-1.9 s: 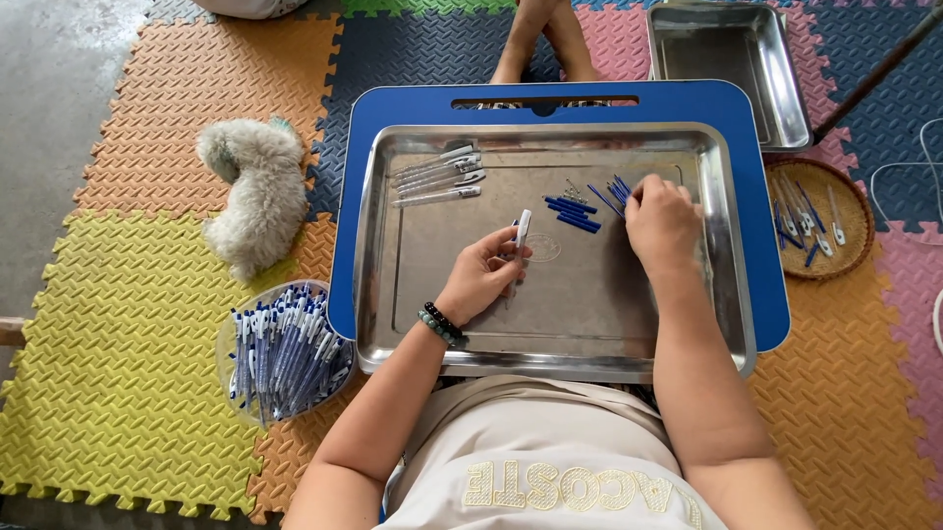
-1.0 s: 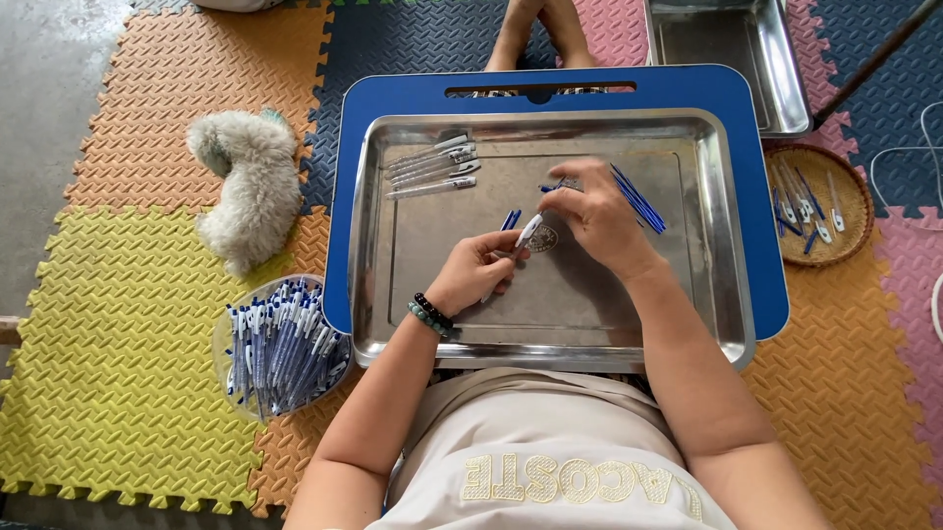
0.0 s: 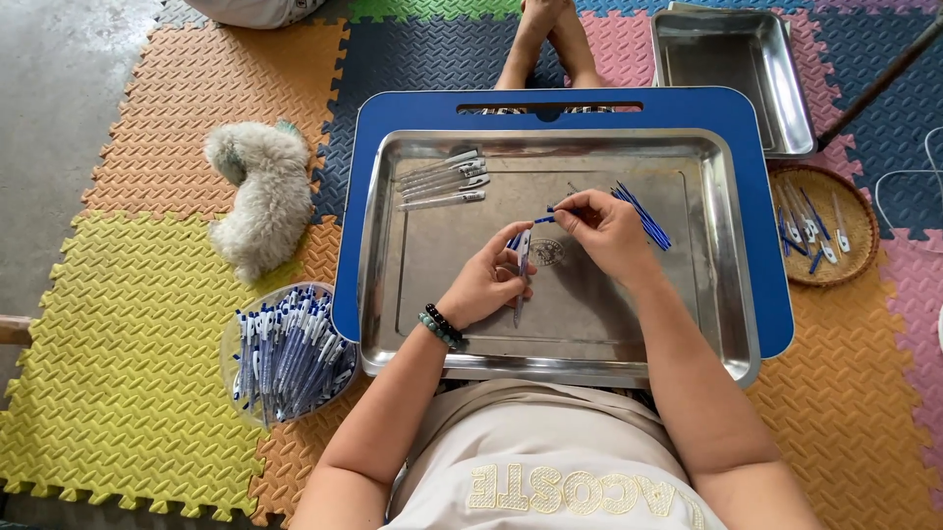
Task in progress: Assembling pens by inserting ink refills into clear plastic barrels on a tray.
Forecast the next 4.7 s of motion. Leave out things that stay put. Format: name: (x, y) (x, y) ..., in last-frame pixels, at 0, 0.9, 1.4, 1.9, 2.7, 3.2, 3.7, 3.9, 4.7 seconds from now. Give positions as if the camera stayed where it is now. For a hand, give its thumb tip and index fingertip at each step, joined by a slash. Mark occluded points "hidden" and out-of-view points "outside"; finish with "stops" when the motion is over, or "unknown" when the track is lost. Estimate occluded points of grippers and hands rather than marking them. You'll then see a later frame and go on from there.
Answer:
clear pen barrel with white clip: (522, 275) (534, 279) (534, 276) (531, 275) (530, 273) (529, 274) (381, 220) (255, 272) hidden
left hand: (521, 283)/(525, 221) (529, 295)/(541, 233) (531, 293)/(545, 247) (534, 281)/(544, 244) (535, 276)/(541, 244) (536, 275)/(543, 246) (398, 235)/(394, 207) (260, 292)/(262, 270) (388, 202)/(395, 193)
right hand: (556, 214)/(557, 212) (553, 212)/(565, 195) (551, 212)/(563, 200) (561, 204)/(564, 206) (549, 220)/(553, 223) (549, 222)/(552, 225) (598, 179)/(598, 178) (578, 191)/(568, 180) (572, 195)/(575, 196)

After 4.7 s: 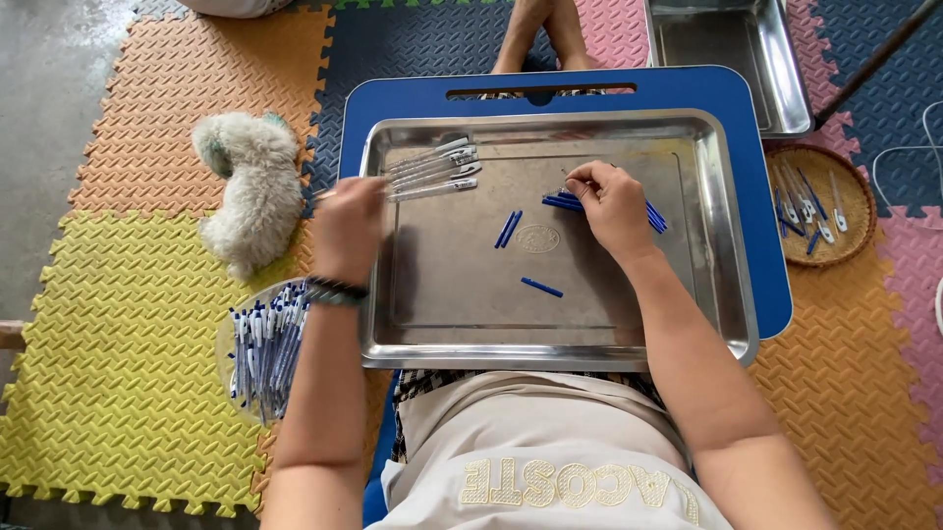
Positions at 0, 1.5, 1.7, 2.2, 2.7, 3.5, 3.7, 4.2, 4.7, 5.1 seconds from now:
clear pen barrel with white clip: (433, 190) (531, 246) (527, 242) (518, 242) (520, 251) (520, 259) (520, 264) (500, 232) (481, 206) (484, 213)
thin blue ink refill: hidden hidden hidden (620, 191) (554, 197) (573, 193) (575, 190) (540, 192) hidden hidden
short blue pen plunger: (541, 287) (541, 287) (541, 287) (541, 287) (541, 287) (541, 287) (541, 287) (541, 287) (536, 288) (545, 207)
left hand: (379, 192)/(386, 182) (539, 256)/(538, 221) (535, 250)/(533, 214) (528, 246)/(522, 214) (528, 257)/(524, 204) (529, 259)/(527, 211) (527, 267)/(532, 221) (508, 236)/(502, 189) (483, 208)/(484, 184) (484, 210)/(482, 181)
right hand: (568, 180)/(570, 181) (543, 200)/(543, 201) (617, 178)/(617, 171) (625, 200)/(632, 197) (558, 193)/(557, 191) (566, 193)/(566, 193) (562, 197)/(562, 196) (536, 218)/(545, 174) (539, 297)/(539, 290) (545, 216)/(555, 209)

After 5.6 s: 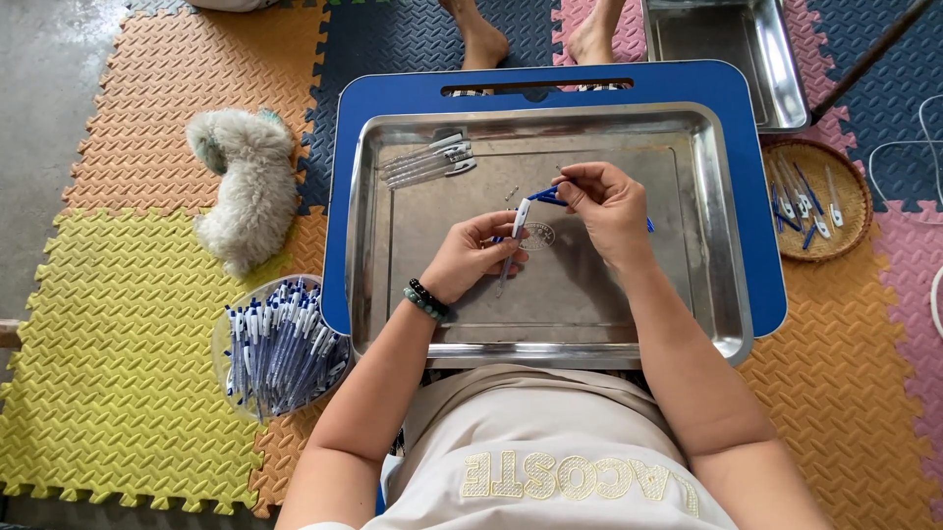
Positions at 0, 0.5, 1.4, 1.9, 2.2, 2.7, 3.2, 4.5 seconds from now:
clear pen barrel with white clip: (513, 243) (513, 248) (523, 256) (519, 254) (520, 253) (519, 253) (350, 216) hidden
left hand: (519, 244)/(523, 214) (519, 248)/(525, 218) (527, 255)/(536, 225) (526, 250)/(532, 227) (526, 250)/(534, 229) (526, 249)/(533, 229) (359, 227)/(355, 206) (438, 185)/(439, 181)
right hand: (557, 183)/(563, 172) (561, 185)/(569, 177) (553, 189)/(557, 185) (545, 198)/(546, 201) (546, 198)/(548, 201) (547, 200)/(547, 200) (690, 257)/(696, 259) (553, 223)/(552, 212)

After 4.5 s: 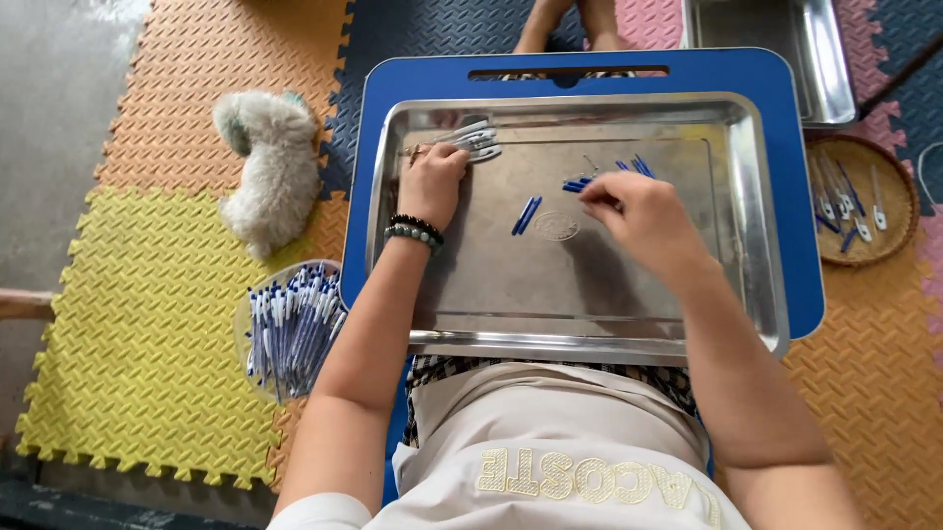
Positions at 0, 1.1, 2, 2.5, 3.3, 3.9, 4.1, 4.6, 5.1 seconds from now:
clear pen barrel with white clip: (458, 159) (549, 236) (547, 233) (548, 242) (539, 227) (539, 239) (553, 248) stops
thin blue ink refill: hidden hidden (630, 171) (606, 179) hidden hidden hidden hidden hidden
left hand: (463, 168)/(464, 164) (551, 238)/(558, 219) (550, 229)/(553, 209) (557, 238)/(561, 219) (543, 225)/(547, 206) (546, 237)/(551, 218) (560, 249)/(568, 229) (560, 245)/(566, 225) (556, 243)/(562, 222)
right hand: (581, 210)/(582, 199) (574, 185)/(573, 185) (632, 164)/(630, 161) (599, 175)/(601, 177) (597, 195)/(601, 188) (594, 179)/(596, 174) (596, 174)/(602, 169) (588, 180)/(590, 175) (576, 194)/(579, 193)

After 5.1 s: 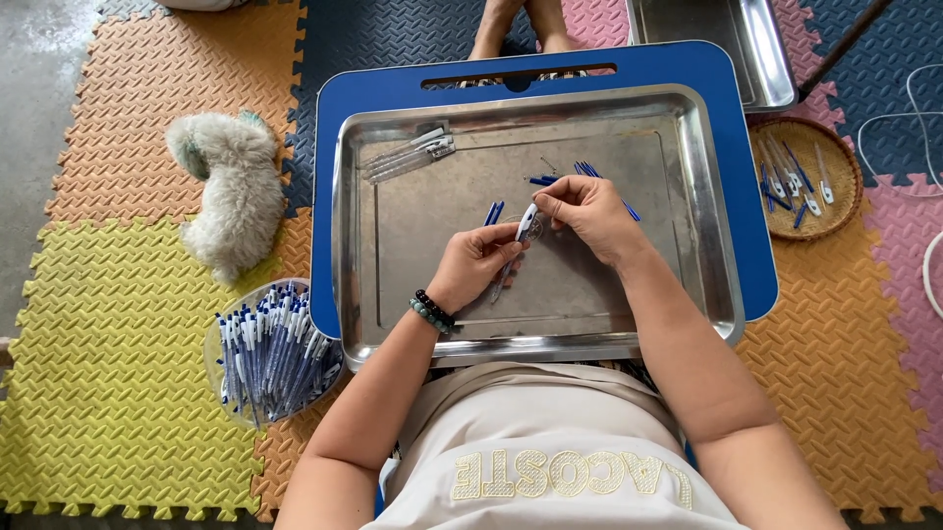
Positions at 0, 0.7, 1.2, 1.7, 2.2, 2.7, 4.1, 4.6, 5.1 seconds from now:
clear pen barrel with white clip: (514, 250) (395, 194) (231, 341) hidden hidden hidden hidden hidden hidden
clear pen barrel with white clip: (414, 163) (414, 163) (414, 163) (414, 163) (419, 170) (420, 183) (526, 239) (513, 230) (500, 220)
clear pen barrel with white clip: hidden hidden (412, 158) (412, 158) (412, 158) (413, 174) stops
left hand: (521, 248)/(525, 227) (395, 204)/(393, 181) (242, 341)/(240, 331) (259, 214)/(252, 202) (419, 194)/(417, 173) (413, 183)/(412, 177) (527, 251)/(528, 217) (518, 238)/(518, 205) (504, 227)/(502, 200)
right hand: (534, 199)/(538, 198) (567, 165)/(557, 157) (561, 175)/(560, 168) (566, 184)/(566, 181) (551, 188)/(549, 180) (549, 189)/(545, 182) (548, 177)/(557, 172) (564, 169)/(564, 165) (599, 192)/(603, 186)

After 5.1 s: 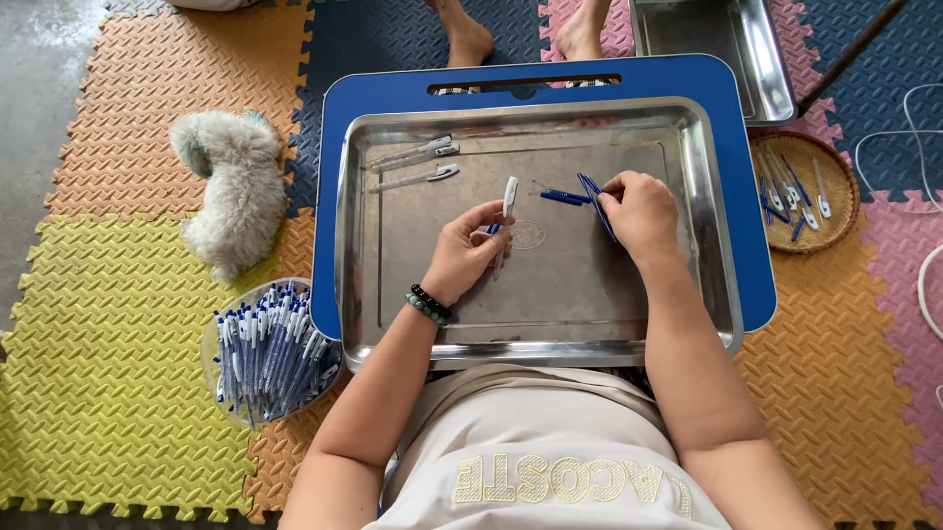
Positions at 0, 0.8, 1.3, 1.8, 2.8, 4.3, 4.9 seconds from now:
clear pen barrel with white clip: (504, 222) (513, 239) (511, 243) (518, 248) (507, 232) (520, 241) (519, 237)
thin blue ink refill: (598, 197) (565, 188) (564, 174) (569, 173) hidden hidden hidden
left hand: (508, 230)/(506, 203) (516, 248)/(522, 220) (508, 256)/(517, 229) (517, 259)/(528, 231) (512, 238)/(514, 210) (521, 249)/(530, 223) (521, 246)/(527, 220)
right hand: (601, 198)/(606, 192) (563, 184)/(566, 185) (559, 189)/(535, 181) (564, 178)/(631, 110) (554, 196)/(553, 187) (559, 180)/(566, 178) (553, 192)/(555, 193)

